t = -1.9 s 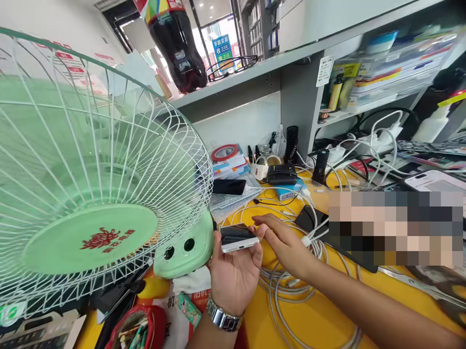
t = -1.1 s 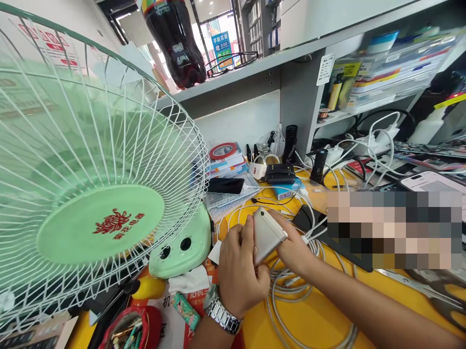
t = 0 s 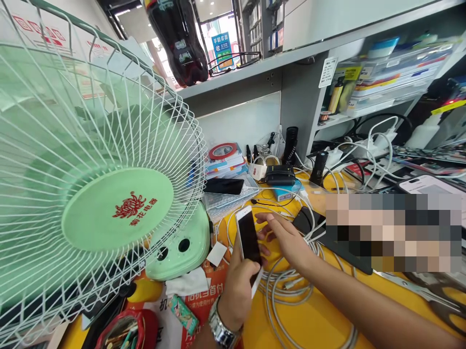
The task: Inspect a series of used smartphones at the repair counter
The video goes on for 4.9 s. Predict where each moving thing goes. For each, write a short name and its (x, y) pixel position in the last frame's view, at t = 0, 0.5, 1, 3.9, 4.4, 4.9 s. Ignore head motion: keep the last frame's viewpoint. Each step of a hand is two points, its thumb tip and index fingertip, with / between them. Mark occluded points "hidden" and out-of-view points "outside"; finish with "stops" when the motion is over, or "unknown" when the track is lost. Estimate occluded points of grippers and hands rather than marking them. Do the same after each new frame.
silver smartphone with white front: (249, 247) (242, 256) (223, 280) hidden hidden hidden
left hand: (258, 260)/(260, 235) (238, 233)/(245, 245) (225, 248)/(240, 268) unknown
right hand: (266, 213)/(254, 218) (277, 205)/(259, 215) (273, 209)/(257, 218) (267, 216)/(255, 221) stops

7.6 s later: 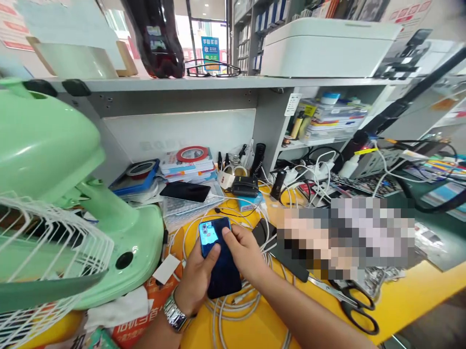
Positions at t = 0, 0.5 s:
glossy blue smartphone: (219, 257) (233, 244)
left hand: (219, 243)/(218, 229) (232, 254)/(232, 234)
right hand: (223, 227)/(229, 244) (242, 216)/(238, 232)

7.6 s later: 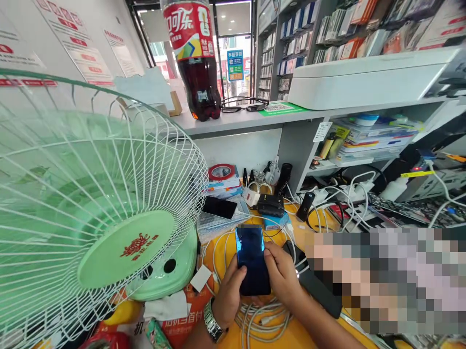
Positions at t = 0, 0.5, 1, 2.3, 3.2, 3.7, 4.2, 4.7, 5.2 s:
right hand: (264, 249)/(257, 257) (263, 249)/(262, 262) stops

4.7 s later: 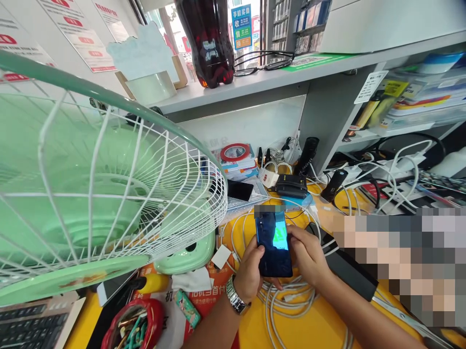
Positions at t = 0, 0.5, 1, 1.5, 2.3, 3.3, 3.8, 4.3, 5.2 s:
glossy blue smartphone: (273, 241) (273, 242) (273, 243) (273, 242) (273, 242) (273, 242) (265, 229) (270, 225) (271, 231)
left hand: (264, 246)/(271, 233) (263, 243)/(270, 231) (263, 243)/(270, 232) (263, 243)/(269, 231) (261, 242)/(271, 234) (261, 241)/(268, 229) (258, 248)/(265, 226) (260, 254)/(266, 228) (270, 257)/(277, 237)
right hand: (292, 238)/(284, 246) (292, 238)/(285, 247) (292, 238)/(284, 246) (291, 237)/(282, 244) (292, 237)/(284, 246) (291, 237)/(282, 245) (275, 249)/(271, 223) (270, 251)/(270, 223) (282, 238)/(273, 229)

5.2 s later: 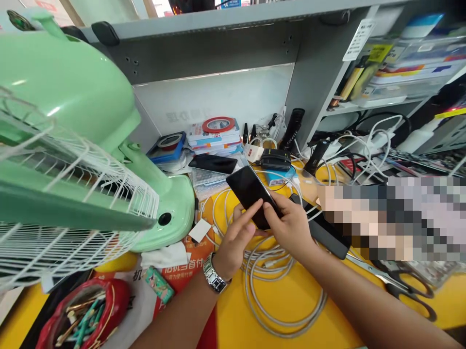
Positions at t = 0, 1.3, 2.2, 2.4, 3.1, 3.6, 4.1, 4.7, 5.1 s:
glossy blue smartphone: (254, 197) (263, 215) (260, 213) (259, 214) (260, 214) (263, 213) (263, 228) (259, 241) (258, 237)
left hand: (251, 220)/(260, 202) (238, 207)/(245, 196) (263, 228)/(255, 197) (264, 230)/(257, 197) (268, 233)/(258, 199) (249, 218)/(243, 194) (251, 228)/(265, 204) (258, 241)/(270, 212) (268, 250)/(260, 211)
right hand: (265, 204)/(256, 196) (263, 206)/(250, 196) (263, 206)/(253, 190) (263, 205)/(250, 192) (268, 200)/(239, 212) (262, 199)/(252, 204) (264, 199)/(254, 221) (255, 211)/(255, 233) (252, 213)/(242, 227)

